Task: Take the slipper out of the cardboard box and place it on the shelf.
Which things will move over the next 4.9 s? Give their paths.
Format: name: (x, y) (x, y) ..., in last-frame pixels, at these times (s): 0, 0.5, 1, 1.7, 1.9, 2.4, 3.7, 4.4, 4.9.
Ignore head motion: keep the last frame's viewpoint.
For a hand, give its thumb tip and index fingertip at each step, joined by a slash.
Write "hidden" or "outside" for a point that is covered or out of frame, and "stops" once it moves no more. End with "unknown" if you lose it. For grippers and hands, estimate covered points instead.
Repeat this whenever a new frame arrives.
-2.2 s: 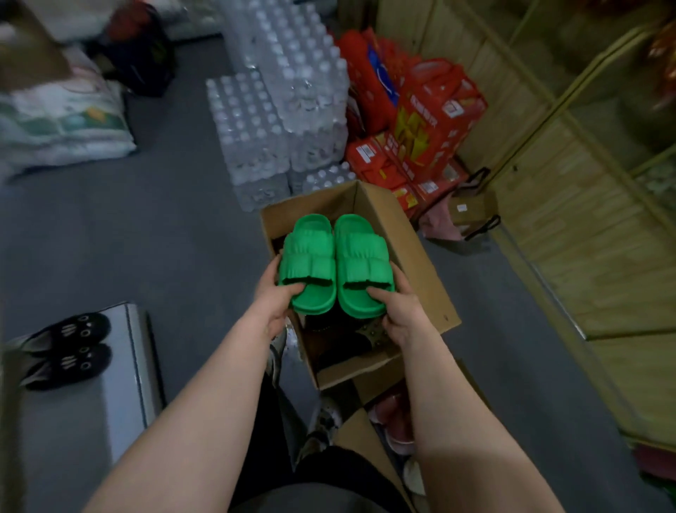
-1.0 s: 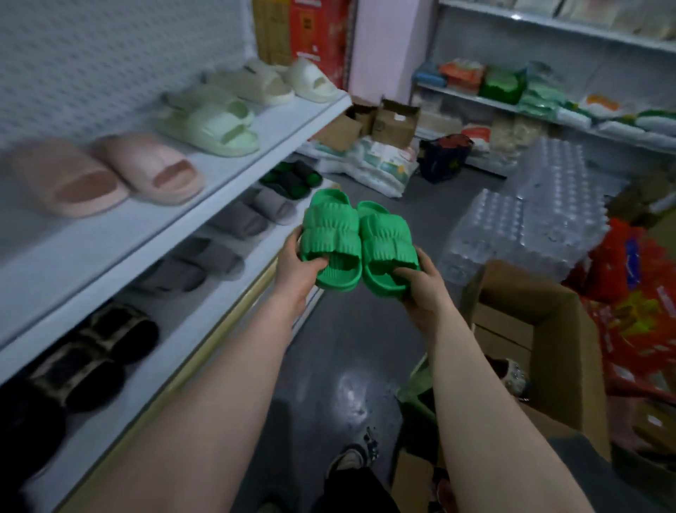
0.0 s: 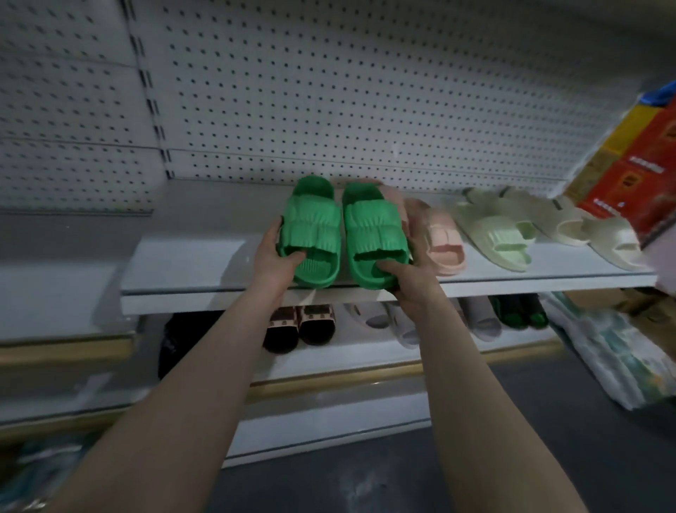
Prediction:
bright green slide slipper: (312, 231) (250, 237) (253, 237) (244, 234) (244, 234) (244, 234) hidden hidden hidden
bright green slide slipper: (373, 235) (309, 220) (316, 223) (315, 230) (315, 230) (315, 230) hidden hidden hidden
left hand: (307, 252)/(281, 219) (206, 236)/(210, 211) (206, 229)/(223, 199) (283, 225)/(306, 203) (327, 246)/(346, 229) (466, 363)/(482, 347) outside outside outside
right hand: (376, 269)/(395, 234) (321, 251)/(335, 221) (340, 254)/(342, 226) (362, 260)/(357, 224) (383, 281)/(385, 244) (494, 415)/(511, 375) outside outside outside

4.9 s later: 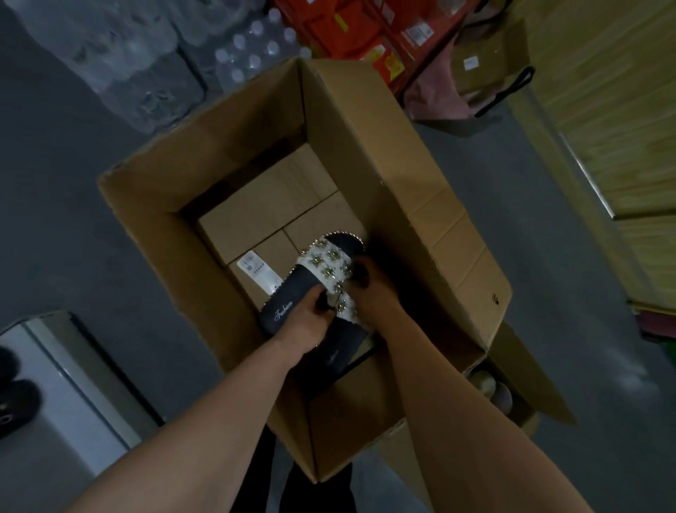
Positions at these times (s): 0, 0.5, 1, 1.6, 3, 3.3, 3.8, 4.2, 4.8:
black slide with white beaded strap: (313, 280) (298, 255) (304, 254) (281, 245) (253, 254) (145, 341) hidden hidden hidden
black slide with white beaded strap: (342, 333) (329, 299) (333, 299) (335, 275) (346, 273) (296, 293) hidden hidden hidden
left hand: (333, 309)/(331, 283) (314, 283)/(318, 265) (318, 269)/(329, 263) (324, 281)/(326, 284) (253, 318)/(241, 276) (175, 427)/(143, 354) outside unknown
right hand: (347, 283)/(351, 262) (341, 272)/(331, 244) (335, 266)/(327, 238) (338, 287)/(358, 253) (357, 327)/(359, 289) (343, 370)/(336, 283) unknown

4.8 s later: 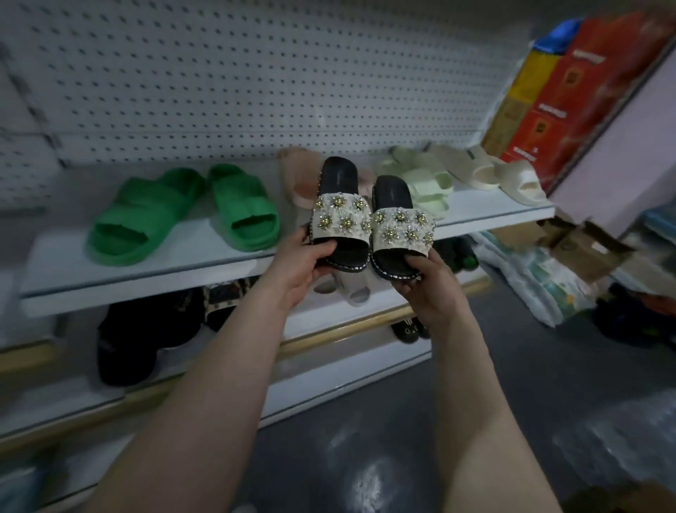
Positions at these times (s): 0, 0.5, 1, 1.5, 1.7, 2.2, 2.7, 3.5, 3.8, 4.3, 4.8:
bright green slide slipper: (144, 216) (144, 216) (144, 216) (155, 203) (170, 201) (179, 198) stops
black slide with white beaded strap: (341, 215) (200, 203) outside outside outside (33, 227) (55, 221) (47, 223) stops
black slide with white beaded strap: (399, 228) (275, 208) (103, 197) (46, 226) (73, 226) (101, 226) (108, 229) stops
left hand: (336, 247)/(330, 227) (202, 245)/(188, 221) outside outside outside (20, 263)/(24, 234) (36, 246)/(45, 237) (75, 252)/(62, 208) (253, 293)/(263, 256) outside outside
right hand: (404, 262)/(403, 241) (287, 241)/(283, 222) (102, 230)/(110, 213) (40, 249)/(61, 229) (69, 250)/(89, 227) (125, 254)/(137, 233) (130, 257)/(153, 237) (154, 272)/(181, 245) (285, 318)/(311, 291) outside outside

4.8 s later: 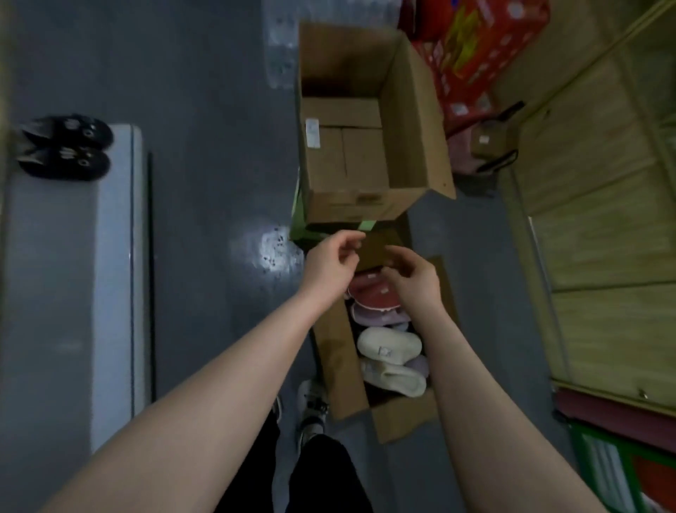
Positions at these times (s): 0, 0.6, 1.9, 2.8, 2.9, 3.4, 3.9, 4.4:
red fur-lined slipper: (365, 281) (365, 281) (367, 297) (334, 385) (308, 422) outside outside hidden
red fur-lined slipper: (380, 296) (380, 296) (393, 313) (410, 384) (394, 415) outside outside hidden
left hand: (355, 255)/(366, 235) (353, 298)/(354, 286) (357, 313)/(353, 312) (320, 432)/(321, 408) (298, 467)/(301, 439) outside outside unknown
right hand: (386, 271)/(386, 251) (385, 324)/(392, 318) (389, 327)/(388, 324) (417, 413)/(418, 374) (403, 443)/(404, 396) outside outside unknown

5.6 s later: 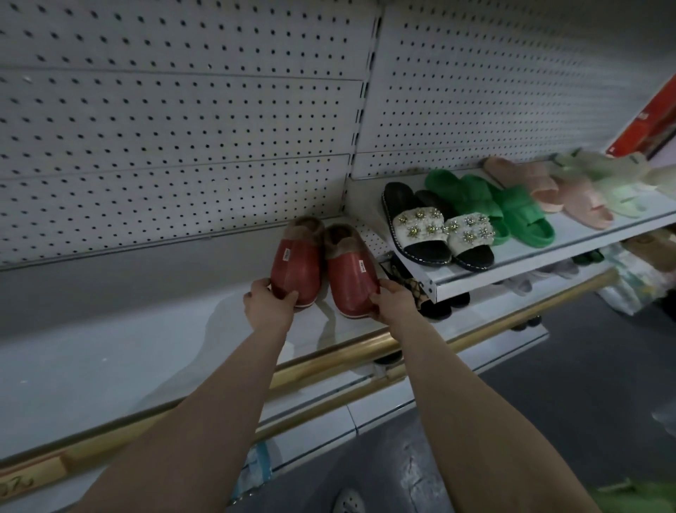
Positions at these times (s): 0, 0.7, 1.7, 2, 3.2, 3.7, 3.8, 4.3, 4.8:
left hand: (296, 293)/(270, 283) (333, 316)/(325, 302) outside outside outside outside outside outside outside
right hand: (372, 299)/(376, 283) (380, 327)/(387, 304) outside outside outside outside outside outside outside

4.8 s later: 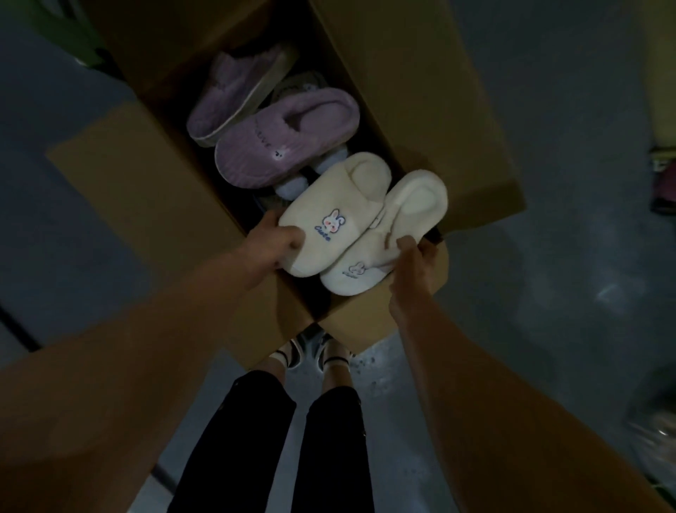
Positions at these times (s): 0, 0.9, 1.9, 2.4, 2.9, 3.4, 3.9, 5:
cream bunny slipper: (334, 215) (53, 402) hidden hidden hidden hidden hidden hidden
cream bunny slipper: (386, 234) (310, 341) hidden hidden hidden hidden hidden hidden
left hand: (304, 238)/(294, 217) outside/(110, 480) unknown
right hand: (400, 240)/(407, 234) (359, 489)/(371, 366) unknown

